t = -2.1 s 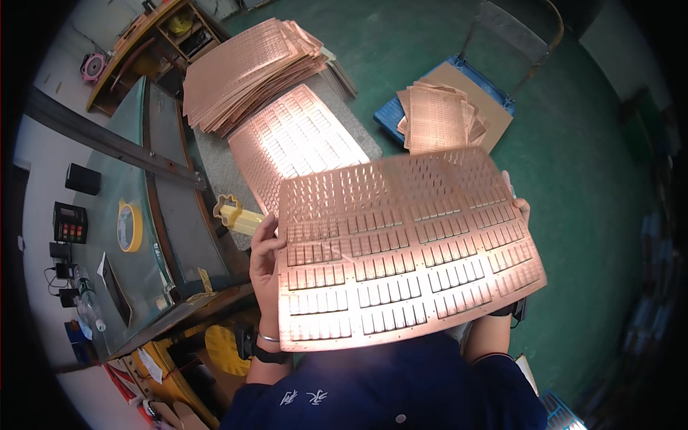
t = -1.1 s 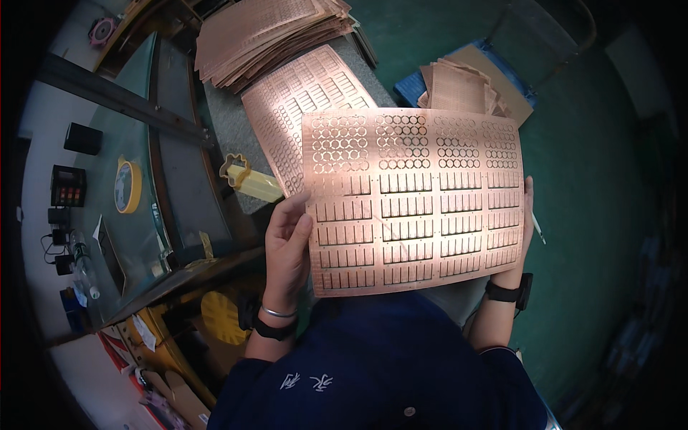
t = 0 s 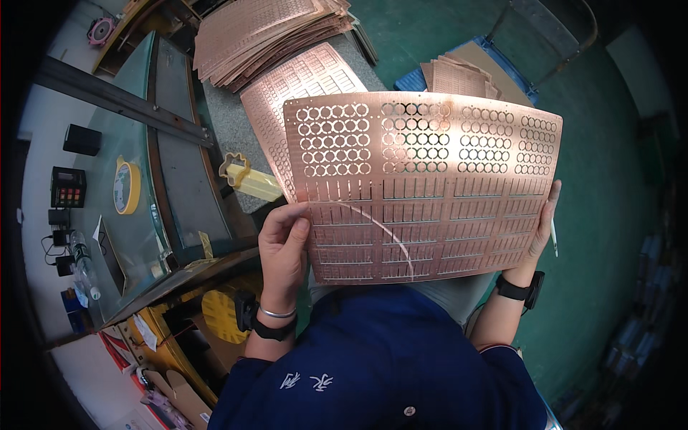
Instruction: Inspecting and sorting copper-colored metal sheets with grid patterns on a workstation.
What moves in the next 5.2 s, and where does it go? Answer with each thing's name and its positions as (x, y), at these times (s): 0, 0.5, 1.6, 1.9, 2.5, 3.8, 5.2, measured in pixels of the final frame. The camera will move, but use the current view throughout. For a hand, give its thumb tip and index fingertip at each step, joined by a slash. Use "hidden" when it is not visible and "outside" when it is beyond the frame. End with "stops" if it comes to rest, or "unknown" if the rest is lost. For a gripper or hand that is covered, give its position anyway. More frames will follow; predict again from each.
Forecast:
copper sheet with grid cutouts: (421, 188) (420, 197) (397, 156) (371, 139) (387, 146) (397, 186) (398, 185)
slim white pen-like tool: (554, 236) (550, 209) (525, 229) (532, 229) (503, 246) (514, 260) (515, 253)
left hand: (303, 221)/(303, 207) (311, 214)/(326, 191) (297, 213)/(302, 176) (292, 217)/(287, 181) (235, 227)/(254, 186) (271, 221)/(271, 208) (268, 215)/(272, 204)
right hand: (551, 201)/(553, 178) (547, 177)/(525, 146) (495, 228)/(471, 202) (512, 213)/(482, 185) (485, 218)/(467, 203) (495, 236)/(485, 228) (492, 228)/(483, 217)

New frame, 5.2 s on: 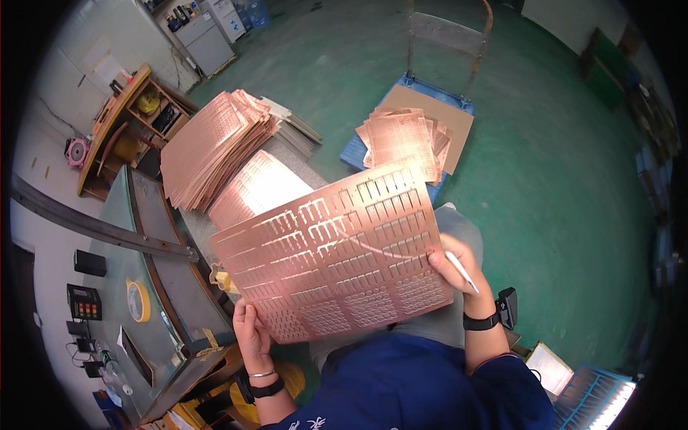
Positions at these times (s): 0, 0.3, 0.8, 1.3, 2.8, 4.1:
copper sheet with grid cutouts: (335, 256) (330, 248) (344, 256) (346, 250) (409, 143) (380, 145)
copper sheet with grid cutouts: (261, 191) (261, 191) (261, 191) (261, 191) (264, 199) (261, 222)
slim white pen-like tool: (461, 271) (457, 249) (472, 245) hidden hidden (390, 249)
left hand: (250, 306)/(251, 297) (243, 309)/(242, 300) (248, 309)/(236, 291) (241, 306)/(235, 285) (259, 294)/(256, 285) (264, 294)/(260, 287)
right hand: (427, 260)/(419, 253) (438, 236)/(432, 225) (439, 226)/(434, 220) unknown

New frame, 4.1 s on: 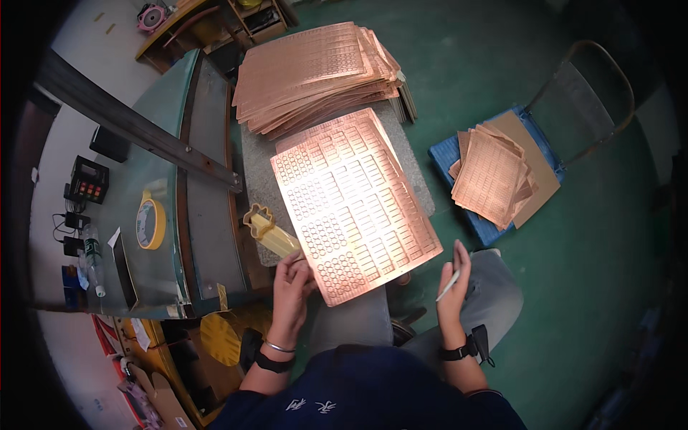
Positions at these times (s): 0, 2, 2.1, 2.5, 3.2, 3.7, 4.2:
copper sheet with grid cutouts: (353, 206) (419, 281) (420, 280) (419, 279) (414, 310) (418, 302) (425, 295)
slim white pen-like tool: (448, 285) (523, 337) (524, 338) (526, 332) stops
left hand: (302, 267)/(299, 254) (293, 291)/(303, 284) (293, 291)/(303, 285) (305, 296)/(312, 290) (326, 296)/(322, 276) (318, 291)/(323, 266) (305, 285)/(318, 267)
right hand: (447, 264)/(460, 244) (519, 312)/(512, 295) (518, 312)/(512, 294) (522, 307)/(516, 290) (535, 279)/(522, 258) (539, 279)/(514, 262) (536, 277)/(515, 259)

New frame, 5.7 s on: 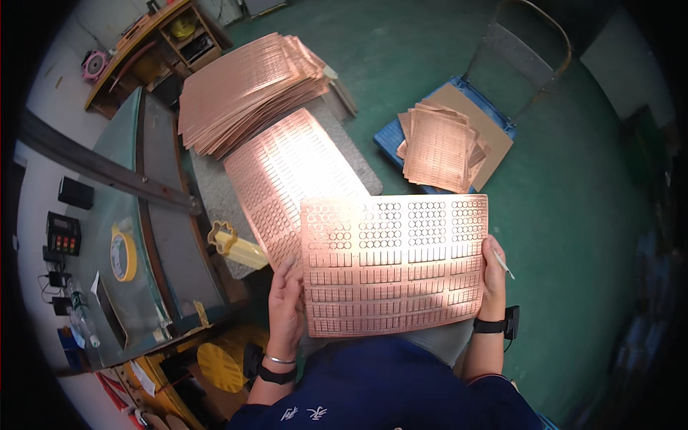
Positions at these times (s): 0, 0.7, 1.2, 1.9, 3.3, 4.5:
copper sheet with grid cutouts: (394, 263) (450, 134) (441, 142) stops
copper sheet with grid cutouts: (290, 177) (290, 177) (290, 177) (292, 192) (332, 212) (386, 294)
slim white pen-like tool: (502, 262) hidden hidden (379, 245) (419, 322) (514, 293)
left hand: (291, 279)/(291, 259) (265, 276)/(261, 267) (266, 275)/(263, 266) (259, 272)/(256, 262) (314, 308)/(309, 282) (282, 316)/(307, 300)
right hand: (487, 240)/(477, 235) (462, 169)/(470, 167) (445, 188)/(442, 190) (373, 239)/(366, 222) (398, 316)/(385, 290) (501, 273)/(489, 258)

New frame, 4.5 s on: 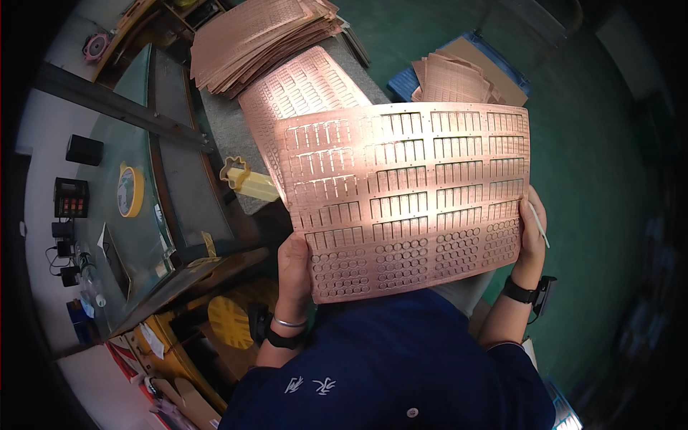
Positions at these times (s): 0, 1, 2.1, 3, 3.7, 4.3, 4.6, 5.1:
copper sheet with grid cutouts: (409, 201) (406, 193) (408, 199) (403, 188) (400, 188) (396, 191) (401, 192) (401, 185)
slim white pen-like tool: (537, 223) (542, 225) (551, 223) (538, 204) (534, 203) (533, 211) stops
left hand: (294, 237)/(322, 223) (292, 239)/(313, 229) (298, 231)/(286, 209) (281, 223)/(281, 199) (290, 229)/(283, 206) (286, 222)/(273, 198) (279, 218)/(291, 194) (292, 226)/(315, 214)
right hand: (524, 198)/(509, 184) (534, 199)/(519, 183) (537, 190)/(538, 172) (529, 185)/(525, 170) (521, 184)/(522, 174) (519, 182)/(507, 174) stops

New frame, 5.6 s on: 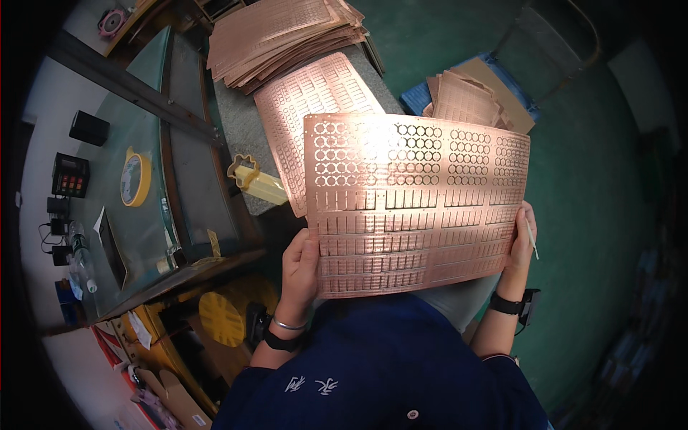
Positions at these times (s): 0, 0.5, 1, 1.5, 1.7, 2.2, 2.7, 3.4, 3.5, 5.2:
copper sheet with grid cutouts: (414, 204) (419, 205) (422, 199) (423, 200) (427, 202) (417, 199) (417, 203) (426, 227) (425, 219) (477, 120)
left hand: (310, 238)/(330, 237) (302, 233)/(321, 228) (292, 228)/(312, 214) (288, 224)/(308, 211) (286, 224)/(306, 213) (282, 225)/(302, 213) (293, 232)/(315, 221) (312, 237)/(309, 229) (311, 237)/(307, 223) (303, 210)/(306, 207)
right hand: (523, 208)/(513, 202) (530, 216)/(523, 210) (530, 219)/(522, 211) (528, 207)/(516, 202) (527, 206)/(515, 201) (526, 206)/(515, 200) (531, 208)/(521, 196) (551, 211)/(539, 190) (546, 204)/(519, 181) (488, 145)/(490, 143)

